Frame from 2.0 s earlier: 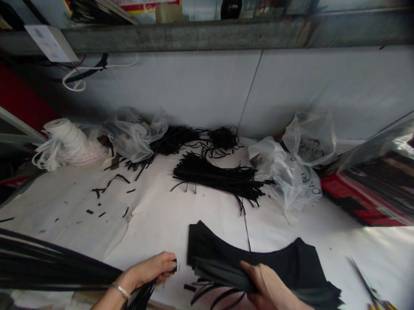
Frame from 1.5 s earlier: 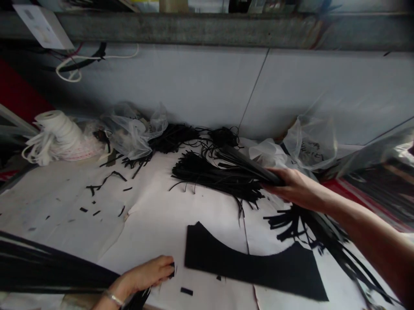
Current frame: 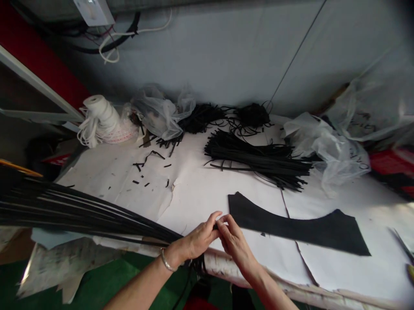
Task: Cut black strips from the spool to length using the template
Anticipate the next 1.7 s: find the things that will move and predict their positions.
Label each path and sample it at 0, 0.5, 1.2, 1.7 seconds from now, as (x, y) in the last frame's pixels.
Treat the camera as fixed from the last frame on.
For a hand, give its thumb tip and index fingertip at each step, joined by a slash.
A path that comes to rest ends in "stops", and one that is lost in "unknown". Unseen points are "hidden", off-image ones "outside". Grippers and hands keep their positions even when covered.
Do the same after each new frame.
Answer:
long black strips from the spool: (103, 217) (90, 240) outside outside
left hand: (221, 233)/(222, 214) (224, 253)/(226, 223) outside/(260, 297) outside
right hand: (219, 220)/(219, 229) (216, 236)/(216, 240) outside outside

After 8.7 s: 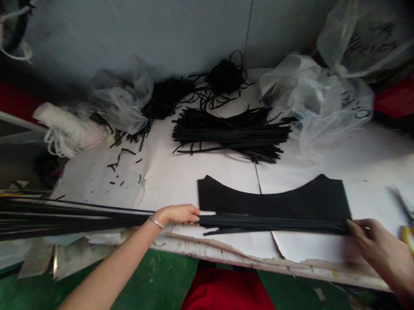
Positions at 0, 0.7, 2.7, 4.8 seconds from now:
long black strips from the spool: (123, 220) (238, 224) (99, 227) (99, 224)
right hand: (343, 221)/(349, 227) (356, 222)/(355, 226) unknown

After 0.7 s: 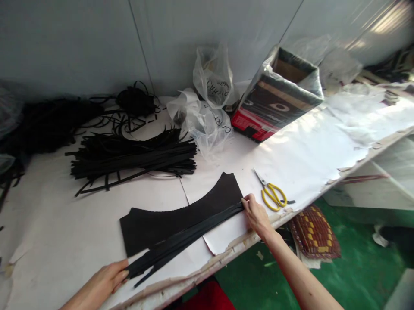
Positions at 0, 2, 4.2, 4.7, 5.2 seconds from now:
long black strips from the spool: (171, 247) outside outside outside (161, 253)
yellow-handled scissors: (269, 191) hidden hidden (146, 304) (199, 288)
left hand: (131, 272)/(133, 277) (114, 282)/(105, 295) (120, 283)/(116, 286) (116, 286)/(112, 292) (116, 293)/(116, 293)

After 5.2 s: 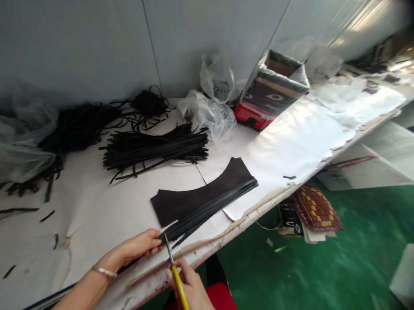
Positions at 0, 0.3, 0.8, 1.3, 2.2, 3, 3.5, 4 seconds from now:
long black strips from the spool: (191, 220) (192, 221) (194, 218) (194, 214) (184, 223) outside outside outside
yellow-handled scissors: (222, 254) (245, 246) (275, 187) (281, 192) stops
left hand: (162, 246)/(160, 249) (166, 244)/(162, 248) (170, 239)/(162, 247) unknown

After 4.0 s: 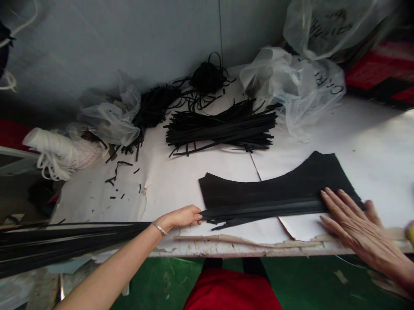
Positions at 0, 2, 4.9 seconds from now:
long black strips from the spool: (116, 234) (97, 241) (90, 238)
yellow-handled scissors: (410, 232) (227, 260) (248, 247)
right hand: (329, 218)/(322, 191) (214, 267)/(218, 259) (234, 247)/(238, 229)

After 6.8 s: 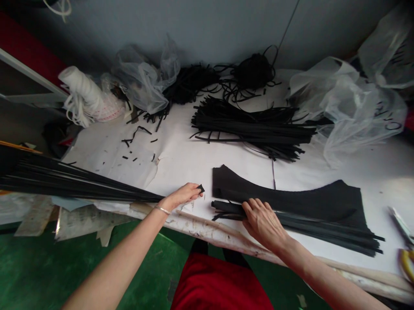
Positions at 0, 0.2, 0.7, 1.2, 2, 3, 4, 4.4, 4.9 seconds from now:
long black strips from the spool: (87, 183) (90, 182) (96, 182) (95, 182) (100, 181) (87, 180) (80, 182) (84, 182) (102, 187)
bundle of cut black strips: (288, 223) (290, 222) (296, 223) (293, 226) (294, 229) (290, 229) (286, 227) (278, 204) hidden
right hand: (249, 216)/(246, 214) (251, 214)/(248, 212) (252, 206)/(253, 207) (253, 214)/(248, 215) (251, 222)/(244, 215) (231, 215)/(225, 206) (222, 204)/(224, 209) (257, 160)/(269, 172) unknown

